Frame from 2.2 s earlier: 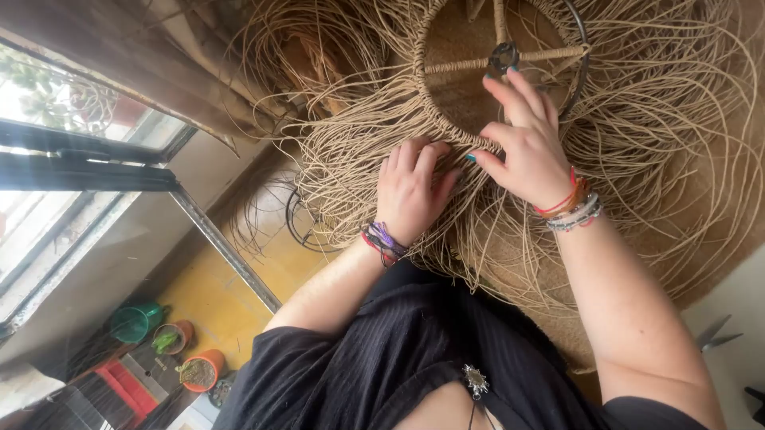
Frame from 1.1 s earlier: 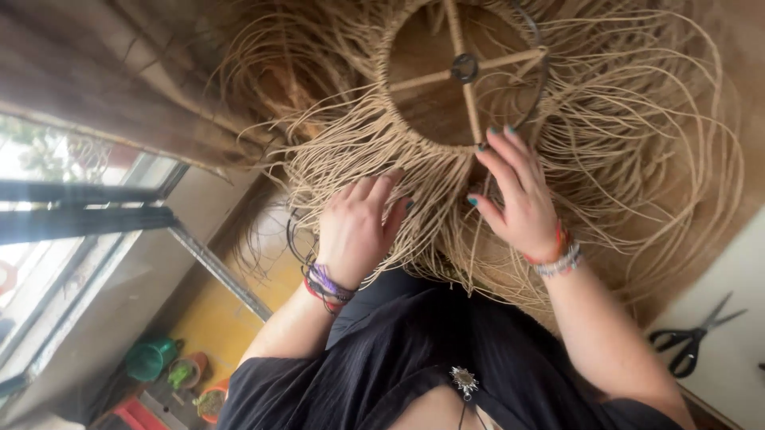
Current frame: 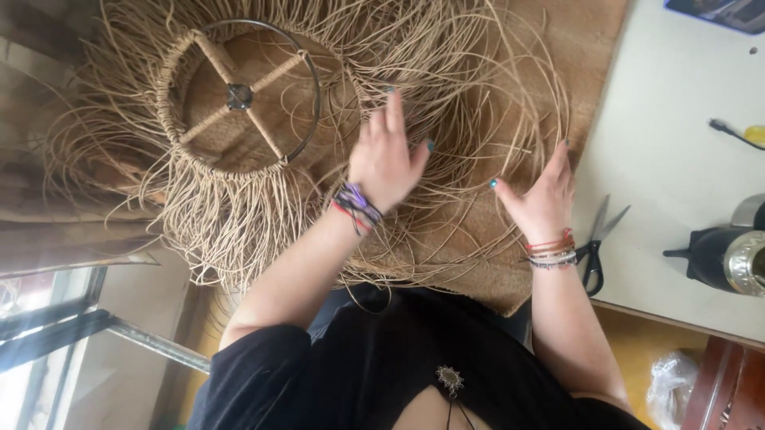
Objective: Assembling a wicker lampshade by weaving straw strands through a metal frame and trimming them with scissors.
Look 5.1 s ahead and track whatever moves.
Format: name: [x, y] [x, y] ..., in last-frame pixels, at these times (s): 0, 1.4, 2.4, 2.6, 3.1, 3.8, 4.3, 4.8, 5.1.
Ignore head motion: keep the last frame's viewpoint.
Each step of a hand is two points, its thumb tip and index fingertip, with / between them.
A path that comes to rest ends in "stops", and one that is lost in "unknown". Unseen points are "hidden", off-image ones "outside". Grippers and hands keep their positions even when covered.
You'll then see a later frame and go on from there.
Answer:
wicker lampshade frame with straw fringe: [245, 99] [245, 99] [245, 99] [245, 105] [180, 79] [216, 69] [209, 80] [229, 73] [186, 61]
bundle of loose straw strands: [520, 167] [631, 221] [584, 169] [581, 165] [592, 153] [535, 142] [409, 119] stops
left hand: [427, 144]/[391, 90] [491, 228]/[505, 177] [302, 177]/[315, 144] [262, 111]/[217, 90] [187, 81]/[147, 46] [209, 71]/[213, 48] [202, 87]/[206, 37] [103, 213]/[134, 208] [198, 256]/[238, 249]
right hand: [492, 182]/[567, 140] [600, 204]/[609, 176] [595, 166]/[602, 168] [590, 183]/[594, 168] [594, 166]/[595, 156] [529, 170]/[560, 153] [440, 176]/[476, 108] [280, 134]/[289, 145] [229, 97]/[213, 75]

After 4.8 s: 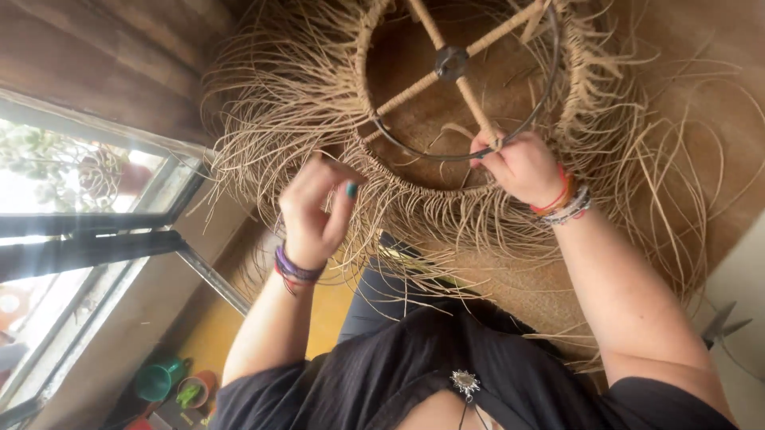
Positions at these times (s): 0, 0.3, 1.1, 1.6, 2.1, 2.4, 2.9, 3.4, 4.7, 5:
wicker lampshade frame with straw fringe: [454, 74] [451, 57] [440, 45] [445, 55] [435, 69] [433, 74] [414, 73] [411, 71] [438, 55] [448, 42]
left hand: [350, 179]/[369, 182] [389, 241]/[414, 244] [446, 138]/[445, 98] [375, 230]/[387, 264] [388, 212]/[397, 180] [485, 178]/[463, 174] [427, 245]/[444, 218] [486, 182]/[452, 125] [515, 199]/[519, 182] [508, 218]/[516, 200]
right hand: [477, 146]/[474, 158] [481, 105]/[463, 77] [477, 62]/[462, 88] [484, 57]/[486, 93] [458, 84]/[461, 114] [454, 84]/[462, 116] [426, 100]/[436, 131] [430, 84]/[439, 116] [493, 61]/[509, 111] [506, 60]/[525, 123]

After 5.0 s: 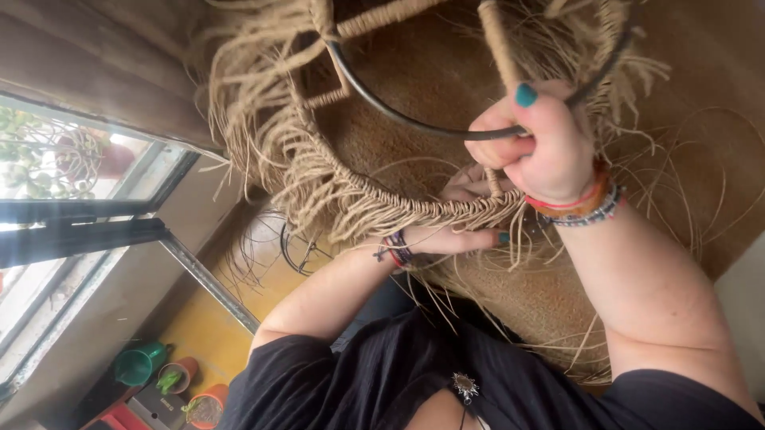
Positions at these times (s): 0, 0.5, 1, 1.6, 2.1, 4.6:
wicker lampshade frame with straw fringe: [454, 60] [523, 46] [483, 79] [465, 55] [490, 62] [473, 76]
left hand: [503, 237]/[512, 220] [359, 275]/[353, 269] [320, 293]/[319, 256] [350, 156]/[303, 111] [525, 65]/[485, 3] [420, 208]/[412, 156]
right hand: [516, 87]/[530, 152] [555, 64]/[556, 126] [464, 126]/[478, 176] [458, 113]/[469, 167] [457, 151]/[478, 178] [655, 296]/[621, 263]

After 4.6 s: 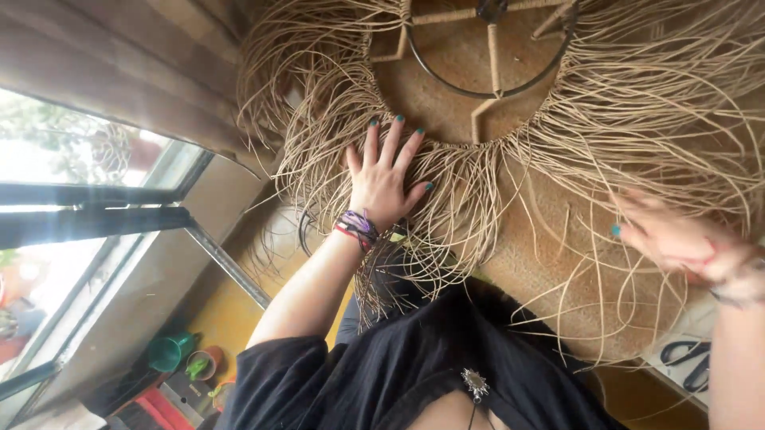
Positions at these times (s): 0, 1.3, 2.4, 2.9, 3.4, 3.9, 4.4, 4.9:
wicker lampshade frame with straw fringe: [478, 48] [450, 72] [469, 75] [466, 76] [445, 66] [438, 90] [433, 85] [429, 89]
left hand: [429, 184]/[419, 132] [323, 176]/[319, 173] [296, 132]/[317, 121] [396, 176]/[397, 179] outside outside [440, 66]/[426, 33] [352, 202]/[337, 160]
right hand: [672, 262]/[635, 229] [441, 71]/[443, 61] [482, 78]/[470, 65] [477, 77]/[465, 64] [449, 72]/[441, 58] [440, 92]/[431, 75] [435, 82]/[426, 69] [434, 82]/[424, 72]

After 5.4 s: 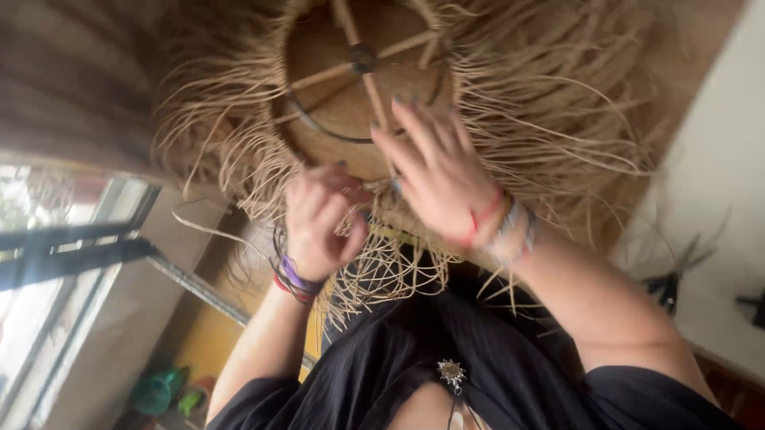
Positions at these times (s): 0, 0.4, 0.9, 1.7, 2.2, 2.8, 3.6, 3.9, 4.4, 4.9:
single straw strand: hidden hidden [676, 284] [662, 277] [627, 309] [591, 317] [638, 296] [568, 251] [587, 269] [517, 321]
left hand: [355, 208]/[366, 199] [512, 250]/[509, 244] [577, 286]/[575, 282] [653, 343]/[671, 341] [621, 254]/[661, 258] [499, 267]/[518, 269] [541, 197]/[558, 207] [479, 214]/[496, 235] [532, 305]/[551, 281] [535, 269]/[574, 265]
right hand: [392, 174]/[376, 130] [587, 295]/[578, 271] [664, 323]/[681, 321] [664, 293]/[670, 286] [656, 356]/[647, 340] [641, 284]/[621, 286] [716, 347]/[708, 378] [689, 278]/[660, 278] [589, 283]/[553, 275] [543, 287]/[520, 278]

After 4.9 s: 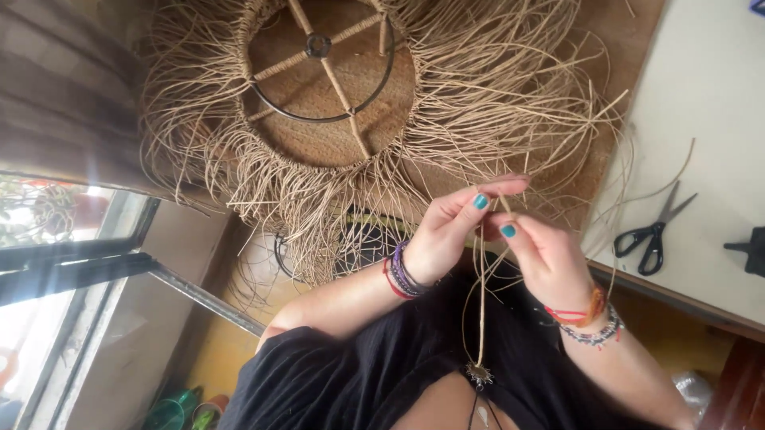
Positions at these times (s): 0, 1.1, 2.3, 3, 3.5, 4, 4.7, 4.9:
single straw strand: [483, 257] [445, 218] [373, 181] [324, 112] [348, 142] [354, 135] [349, 137] [357, 140]
left hand: [486, 196]/[522, 188] [318, 155]/[328, 163] [309, 191]/[315, 195] [314, 125]/[306, 94] [360, 190]/[370, 181] [354, 93]/[355, 103] [315, 174]/[314, 151] [260, 218]/[239, 197]
right hand: [507, 225]/[488, 222] [580, 251]/[567, 241] [444, 180]/[436, 178] [338, 108]/[330, 100] [367, 171]/[346, 152] [366, 140]/[364, 137] [364, 154]/[358, 161] [359, 152]/[353, 160]

